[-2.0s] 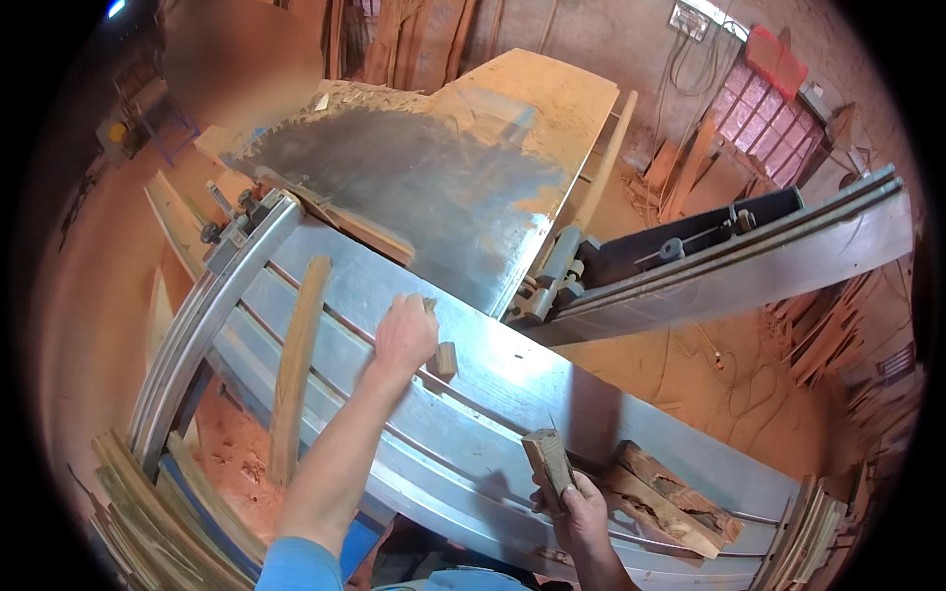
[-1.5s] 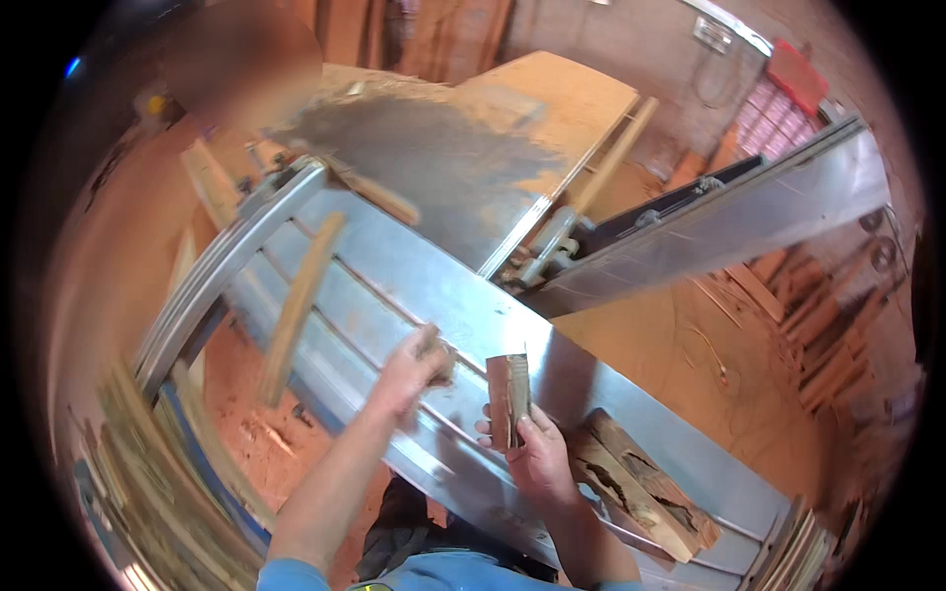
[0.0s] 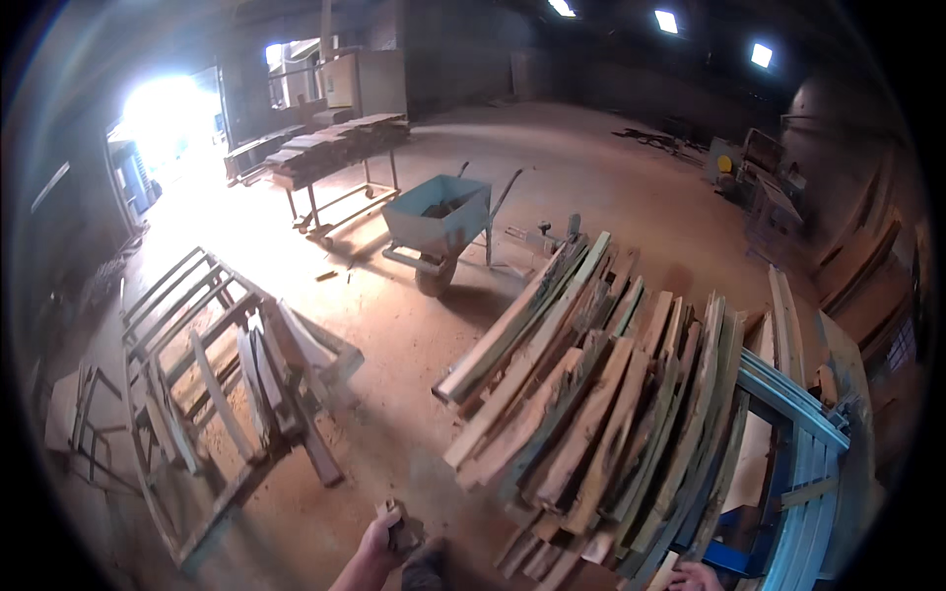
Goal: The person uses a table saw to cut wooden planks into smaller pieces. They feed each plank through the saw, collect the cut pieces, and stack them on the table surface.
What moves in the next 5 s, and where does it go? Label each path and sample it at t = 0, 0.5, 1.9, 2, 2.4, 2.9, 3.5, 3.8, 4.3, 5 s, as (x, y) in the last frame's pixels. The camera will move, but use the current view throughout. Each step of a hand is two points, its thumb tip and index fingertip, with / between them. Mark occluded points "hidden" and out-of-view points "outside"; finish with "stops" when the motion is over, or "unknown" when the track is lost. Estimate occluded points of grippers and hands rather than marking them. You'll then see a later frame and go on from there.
short wood offcuts: (399, 527) (417, 163) hidden hidden hidden hidden hidden hidden hidden hidden
long wooden plank: (807, 492) (807, 492) (799, 475) (799, 479) (807, 495) (818, 515) (809, 513) (805, 528) (805, 531) (816, 520)
metal sliding saw table: (806, 525) (806, 525) (806, 525) (806, 525) (806, 525) (806, 525) (806, 525) (806, 525) (780, 555) (770, 546)
left hand: (398, 507)/(407, 505) (439, 265)/(435, 275) (758, 480)/(747, 477) (758, 481)/(746, 486) (759, 521)/(762, 531) (761, 556)/(765, 562) (762, 566)/(768, 571) (760, 552)/(751, 563) (703, 558)/(695, 541) (696, 570)/(684, 552)
right hand: (692, 581)/(686, 571) outside outside outside (760, 589)/(766, 580) (771, 573)/(794, 558) (772, 573)/(787, 560) (783, 581)/(782, 578) (791, 587)/(787, 581) (806, 573)/(801, 567)

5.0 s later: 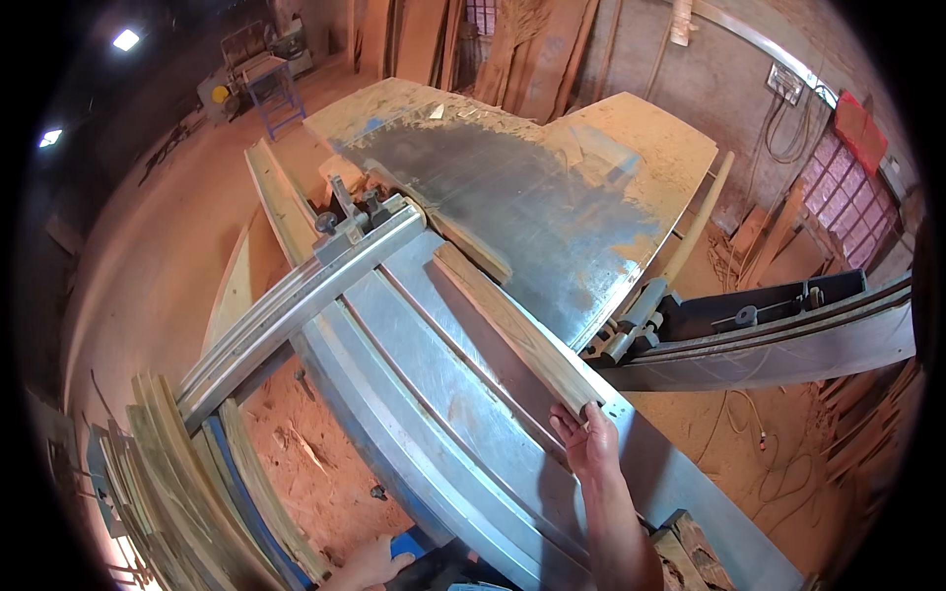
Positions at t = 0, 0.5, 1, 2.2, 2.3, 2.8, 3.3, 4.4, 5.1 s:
long wooden plank: (517, 328) (503, 305) (502, 309) (506, 300) (505, 300) (509, 297) (495, 307) (514, 297) (510, 300)
left hand: (411, 558)/(389, 544) (383, 505)/(379, 503) (486, 284)/(470, 292) (479, 279)/(474, 293) (477, 280)/(472, 292) (479, 278)/(471, 289) (471, 272)/(464, 288) (481, 276)/(472, 292) (470, 276)/(464, 289)
right hand: (591, 401)/(573, 396) (581, 373)/(560, 371) (574, 379)/(572, 394) (564, 390)/(590, 361) (566, 390)/(590, 360) (568, 387)/(591, 357) (549, 416)/(583, 385) (547, 422)/(576, 388) (537, 423)/(568, 387)

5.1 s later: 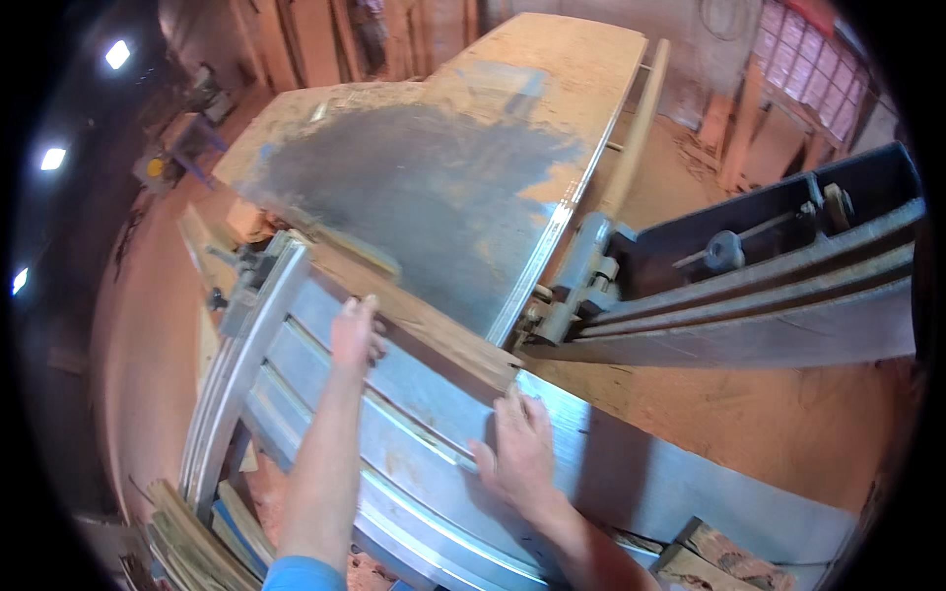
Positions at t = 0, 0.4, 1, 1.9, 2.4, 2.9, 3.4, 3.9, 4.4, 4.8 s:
long wooden plank: (414, 316) (413, 317) (408, 311) (408, 310) (402, 303) (403, 301) (394, 297) (379, 289) (372, 283) (365, 280)
metal sliding saw table: (466, 458) (466, 458) (466, 458) (481, 454) (463, 444) (460, 440) (456, 437) (441, 431) (434, 423) (428, 419)
left hand: (371, 298)/(374, 312) (370, 293)/(373, 306) (374, 293)/(377, 303) (374, 292)/(380, 302) (377, 291)/(380, 302) (375, 286)/(381, 296) (369, 284)/(372, 295) (355, 278)/(359, 288) (349, 272)/(353, 282) (342, 267)/(347, 276)
right hand: (477, 448)/(501, 402) (470, 444)/(502, 400) (477, 441)/(503, 399) (492, 379)/(507, 404) (501, 370)/(511, 408) (500, 364)/(514, 398) (493, 359)/(509, 389) (479, 351)/(492, 380) (464, 344)/(476, 367) (456, 340)/(465, 357)

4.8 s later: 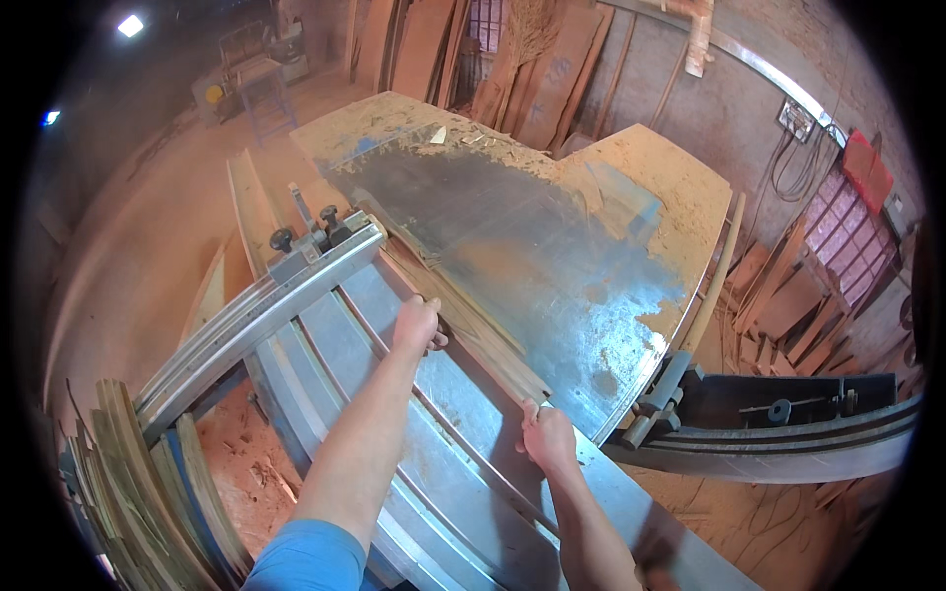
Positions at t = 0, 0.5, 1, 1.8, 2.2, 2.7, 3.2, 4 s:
long wooden plank: (460, 324) (449, 315) (444, 307) (428, 295) (419, 284) (409, 276) (403, 266) (370, 253)
metal sliding saw table: (480, 470) (472, 460) (465, 453) (445, 437) (429, 423) (416, 412) (407, 397) (463, 458)
left hand: (436, 301)/(433, 310) (428, 292)/(424, 303) (421, 283)/(417, 293) (407, 268)/(405, 277) (398, 263)/(396, 271) (389, 253)/(389, 264) (382, 243)/(382, 255) (392, 292)/(395, 298)
right hand: (531, 408)/(529, 424) (517, 404)/(517, 409) (506, 395)/(508, 398) (492, 366)/(488, 383) (481, 355)/(478, 380) (465, 339)/(464, 371) (450, 324)/(455, 352) (393, 323)/(400, 341)

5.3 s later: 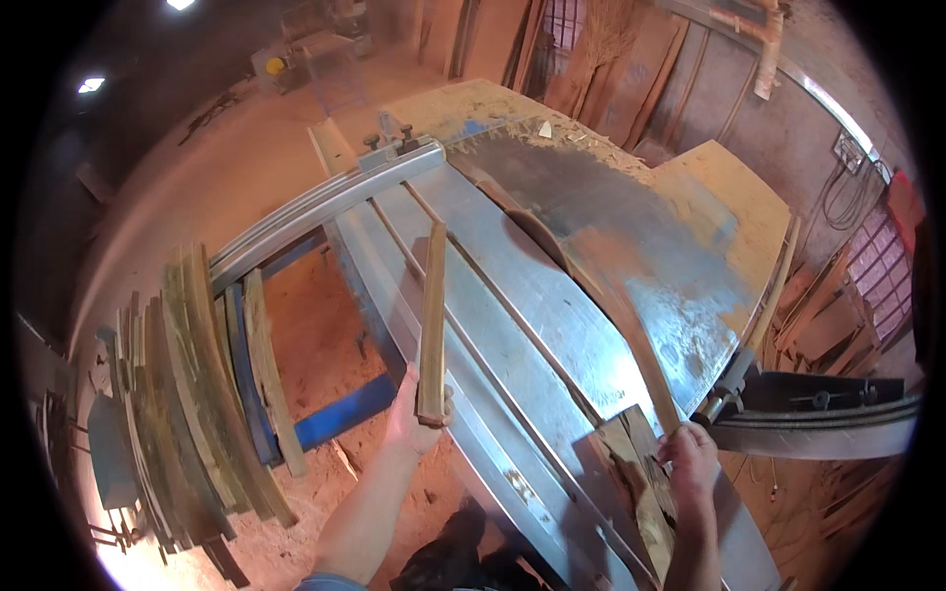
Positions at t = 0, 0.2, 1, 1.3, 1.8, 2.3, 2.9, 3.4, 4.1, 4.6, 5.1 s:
long wooden plank: (433, 322) (450, 381) (323, 538) outside outside outside outside outside outside outside outside
thin split wood strip: (630, 334) (588, 392) (512, 481) (346, 517) outside (203, 589) hidden hidden hidden hidden hidden
left hand: (410, 362)/(439, 372) (439, 431)/(453, 437) outside/(371, 581) outside outside outside outside outside outside outside outside
right hand: (681, 429)/(669, 438) (640, 490)/(628, 485) (572, 576)/(560, 571) outside outside outside (181, 590)/outside outside outside outside outside

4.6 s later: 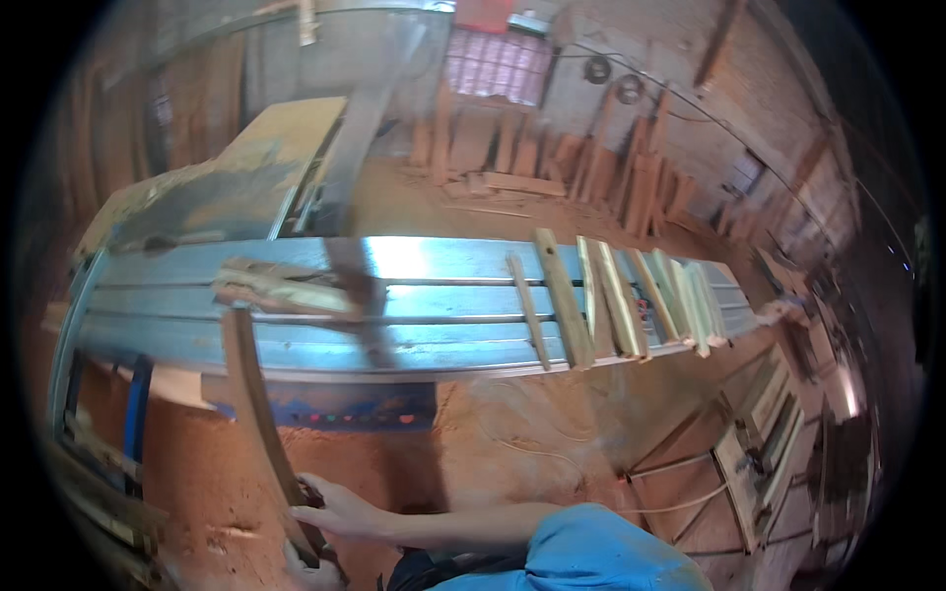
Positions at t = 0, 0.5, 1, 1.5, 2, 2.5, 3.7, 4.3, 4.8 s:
long wooden plank: (266, 428) (459, 344) (550, 307) (540, 294) (538, 291) (547, 298) stops
left hand: (332, 545)/(298, 522) (452, 468)/(439, 420) (409, 431)/(396, 407) (402, 412)/(393, 391) (367, 423)/(361, 404) (367, 427)/(360, 411) (391, 422)/(381, 409) (360, 417)/(349, 405) (253, 445)/(248, 437)
right hand: (291, 513)/(285, 486) (453, 382)/(462, 365) (545, 331)/(562, 324) (538, 326)/(552, 319) (540, 330)/(553, 319) (589, 388)/(592, 395) (596, 384)/(586, 397) (470, 354)/(474, 344) (325, 328)/(325, 278)

